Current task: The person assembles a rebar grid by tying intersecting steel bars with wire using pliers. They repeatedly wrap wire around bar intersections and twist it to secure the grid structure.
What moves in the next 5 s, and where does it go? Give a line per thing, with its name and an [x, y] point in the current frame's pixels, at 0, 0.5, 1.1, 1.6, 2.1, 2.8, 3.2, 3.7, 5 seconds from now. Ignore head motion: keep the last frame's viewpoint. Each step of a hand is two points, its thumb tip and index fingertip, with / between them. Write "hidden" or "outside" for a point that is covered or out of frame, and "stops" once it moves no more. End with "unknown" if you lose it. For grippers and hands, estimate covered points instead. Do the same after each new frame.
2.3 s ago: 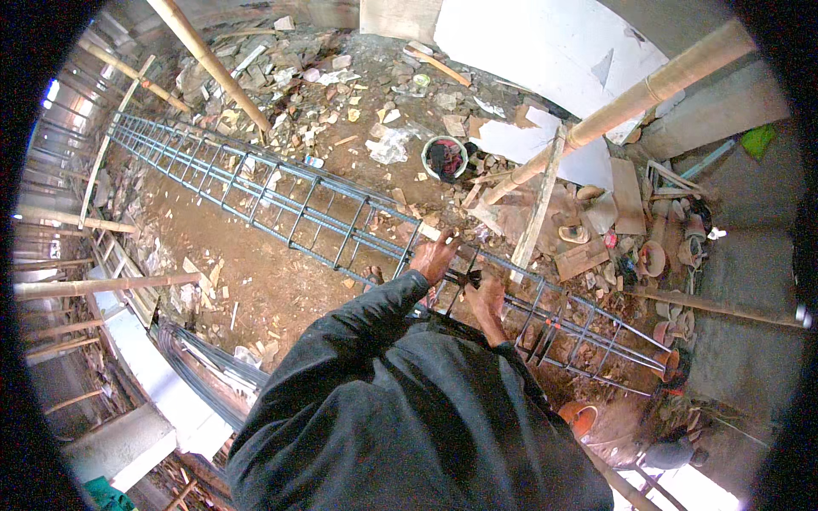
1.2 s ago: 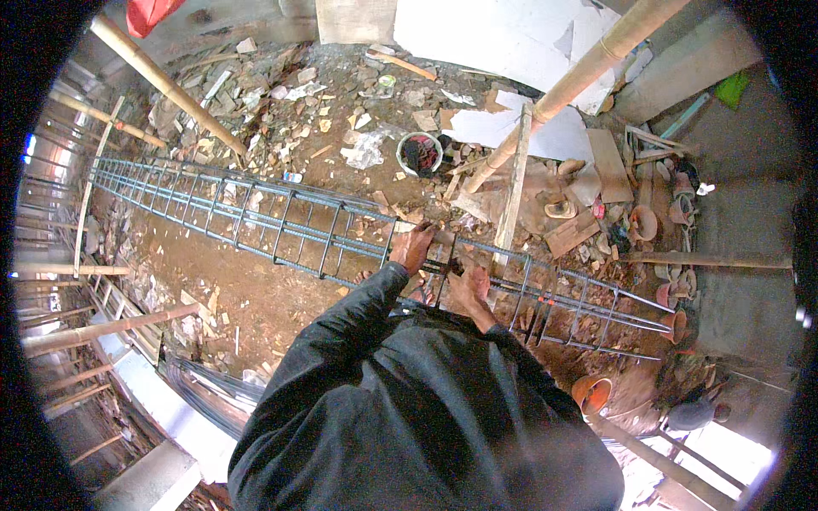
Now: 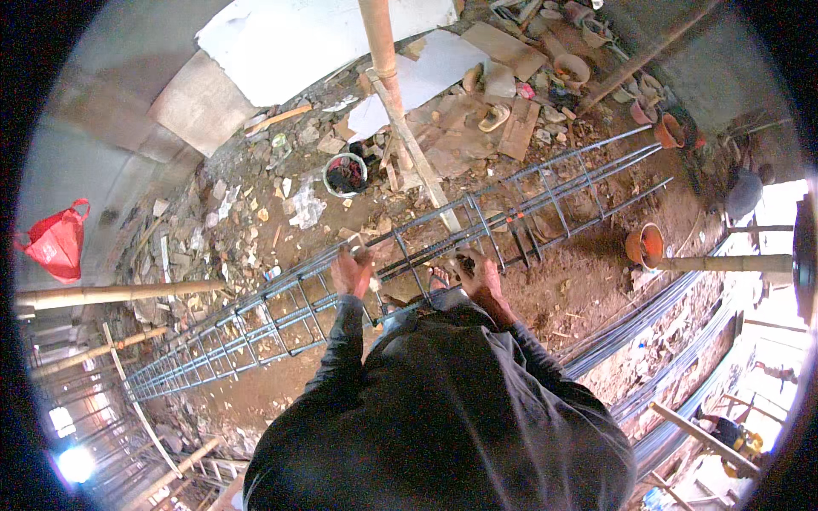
small coil of dark tie wire: [465, 264] [449, 269] [424, 272] [420, 292] [428, 275] hidden hidden hidden hidden
left hand: [373, 251]/[352, 243] [355, 248]/[331, 240] [405, 260]/[421, 256] [417, 284]/[422, 280] [430, 292]/[428, 269] [418, 303]/[422, 291] [414, 298]/[428, 281] [419, 289]/[429, 286] [427, 310]/[432, 307]
right hand: [453, 264]/[460, 258] [445, 264]/[448, 254] [419, 274]/[415, 259] [428, 246]/[429, 247] [429, 247]/[431, 246] [460, 259]/[462, 261] [429, 265]/[434, 261] [417, 266]/[421, 260] [415, 268]/[420, 268]

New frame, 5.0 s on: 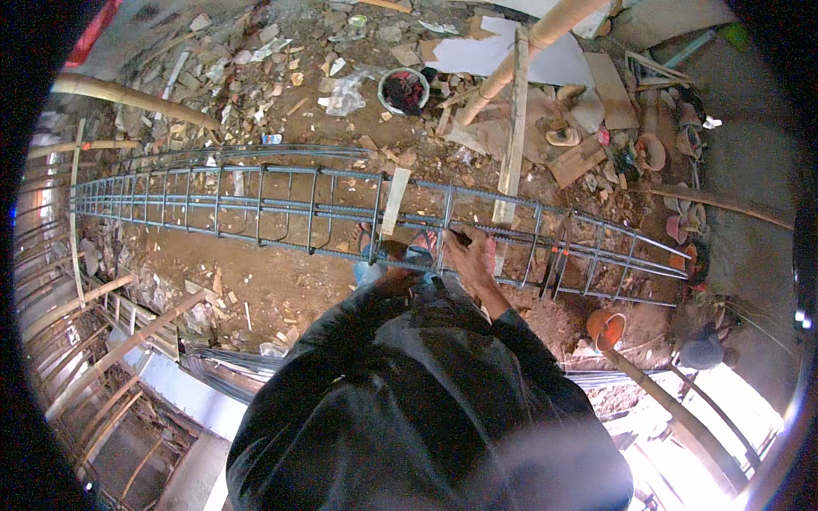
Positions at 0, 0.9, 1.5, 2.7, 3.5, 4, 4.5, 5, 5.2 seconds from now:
small coil of dark tie wire: hidden [399, 232] [421, 193] [431, 190] stops
left hand: [417, 270]/[421, 269] [401, 231]/[403, 222] [430, 195]/[427, 197] [450, 192]/[429, 185] [453, 189]/[435, 180] [450, 188]/[434, 178] [441, 180]/[434, 170] [439, 187]/[436, 176] [440, 187]/[431, 170]
right hand: [442, 231]/[445, 233] [429, 217]/[433, 214] [472, 186]/[482, 176] [471, 174]/[475, 171] [448, 177]/[450, 164] [444, 177]/[453, 166] [437, 183]/[449, 176] [469, 199]/[469, 185] [467, 210]/[462, 191]

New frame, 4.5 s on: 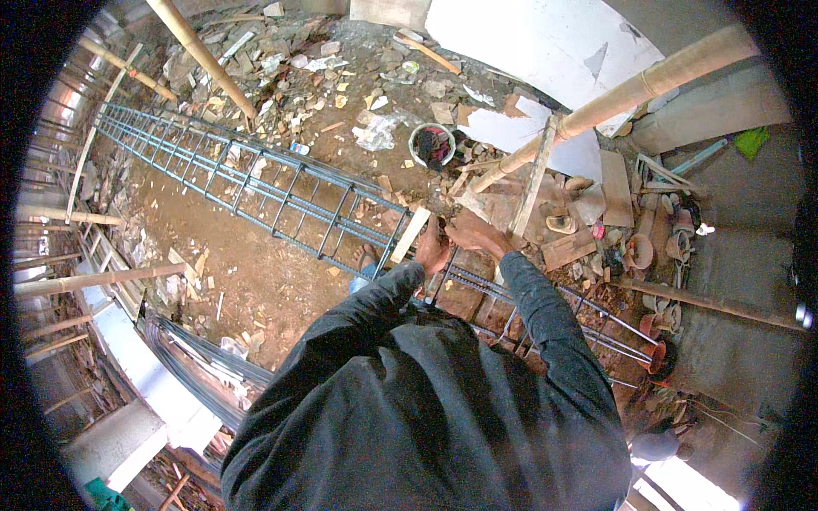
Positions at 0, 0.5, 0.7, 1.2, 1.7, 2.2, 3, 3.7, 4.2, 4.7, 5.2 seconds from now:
small coil of dark tie wire: [442, 233] [443, 234] [443, 235] [440, 235] [437, 240] [441, 243] [448, 228] [453, 226] [446, 235] [437, 252] [414, 282]
left hand: [450, 231]/[447, 220] [446, 237]/[446, 226] [447, 237]/[443, 221] [451, 237]/[438, 220] [443, 242]/[441, 231] [450, 237]/[452, 231] [460, 231]/[456, 230] [458, 236]/[461, 225] [453, 239]/[447, 216] [438, 262]/[437, 246] [418, 292]/[421, 280]
right hand: [447, 232]/[458, 229] [471, 253]/[474, 241] [467, 261]/[467, 245] [468, 255]/[463, 245] [463, 238]/[479, 223] [464, 239]/[478, 235] [465, 242]/[472, 234] [464, 251]/[469, 236] [472, 246]/[463, 232] [467, 241]/[475, 233] [469, 243]/[482, 241]

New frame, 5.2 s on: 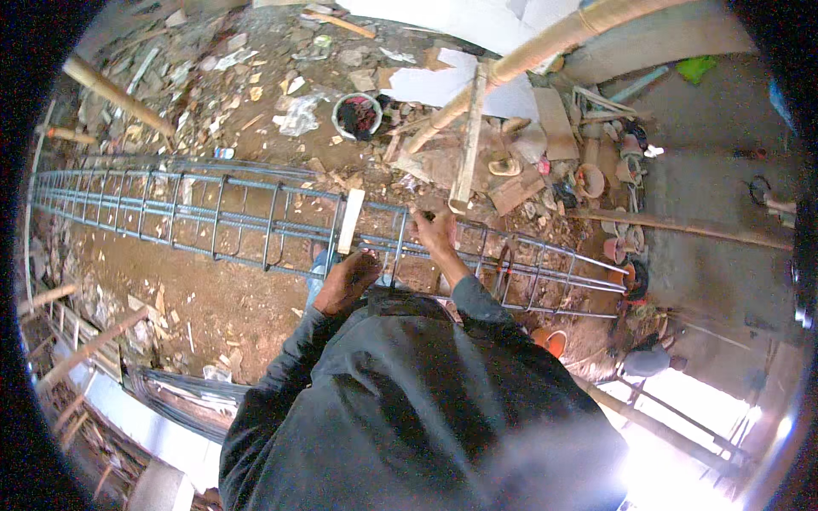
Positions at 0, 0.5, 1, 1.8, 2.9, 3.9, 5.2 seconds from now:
small coil of dark tie wire: [368, 268] [340, 297] [342, 309] [341, 307] hidden hidden hidden
pliers with black and orange handles: [505, 271] [503, 274] [502, 244] [462, 223] [457, 216] [460, 214] [444, 238]
left hand: [375, 277]/[374, 264] [351, 303]/[352, 292] [350, 310]/[350, 305] [348, 308]/[349, 306] [375, 289]/[368, 293] [407, 273]/[403, 276] [360, 230]/[344, 216]
right hand: [414, 211]/[428, 206] [486, 286]/[503, 269] [501, 261]/[510, 244] [483, 233]/[470, 223] [463, 225]/[469, 206] [493, 218]/[472, 201] [477, 258]/[478, 251]

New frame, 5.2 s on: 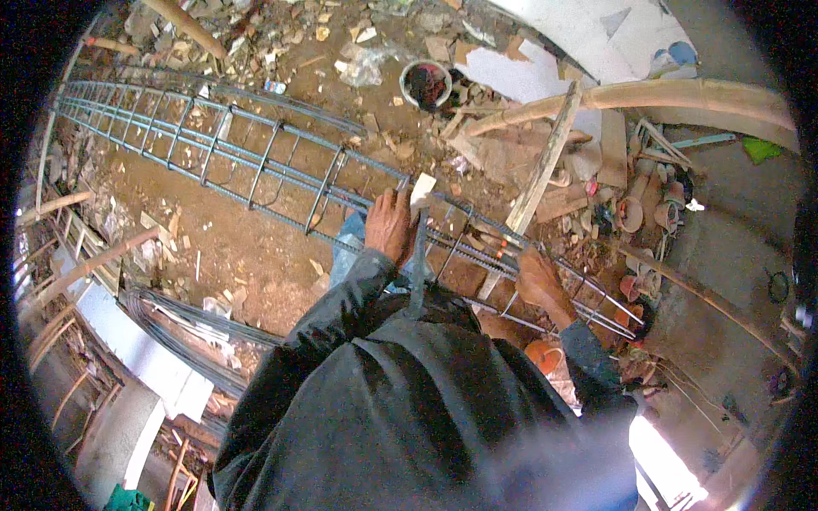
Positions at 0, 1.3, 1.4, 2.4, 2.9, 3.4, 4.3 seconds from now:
small pale wooden spacer stick: [418, 194] [424, 194] [426, 192] [442, 202] [459, 191] [460, 189] [462, 195]
pliers with black and orange handles: [495, 244] [487, 240] [488, 239] [513, 232] [515, 227] [513, 222] [512, 230]
left hand: [416, 215]/[404, 197] [439, 211]/[447, 195] [439, 211]/[447, 196] [450, 214]/[437, 187] [460, 211]/[462, 198] stops
right hand: [521, 275]/[523, 268] [508, 269]/[509, 252] [508, 270]/[508, 252] [534, 255]/[531, 239] [532, 250]/[533, 230] [536, 238]/[537, 228] [532, 249]/[536, 224]

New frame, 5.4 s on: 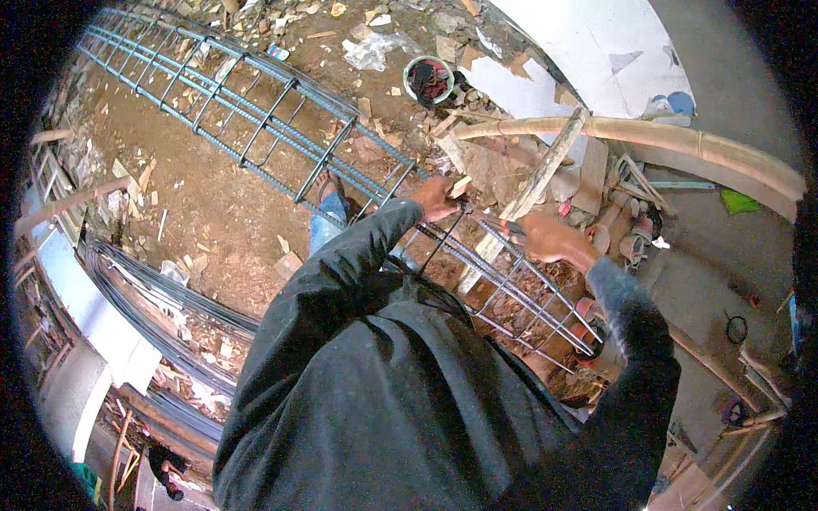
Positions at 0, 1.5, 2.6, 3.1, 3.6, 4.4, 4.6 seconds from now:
small pale wooden spacer stick: [459, 188] [465, 191] [470, 189] stops
pliers with black and orange handles: [500, 225] [513, 195] [517, 217] [515, 222] [516, 220] [516, 225] [514, 229]
left hand: [460, 208]/[457, 196] [461, 211]/[462, 192] [468, 206]/[470, 189] [474, 207]/[474, 190] stops
right hand: [520, 242]/[532, 243] [535, 197]/[527, 183] [529, 234]/[531, 230] [535, 259]/[529, 222] [531, 243]/[531, 209] [527, 241]/[531, 245] [526, 253]/[527, 247]

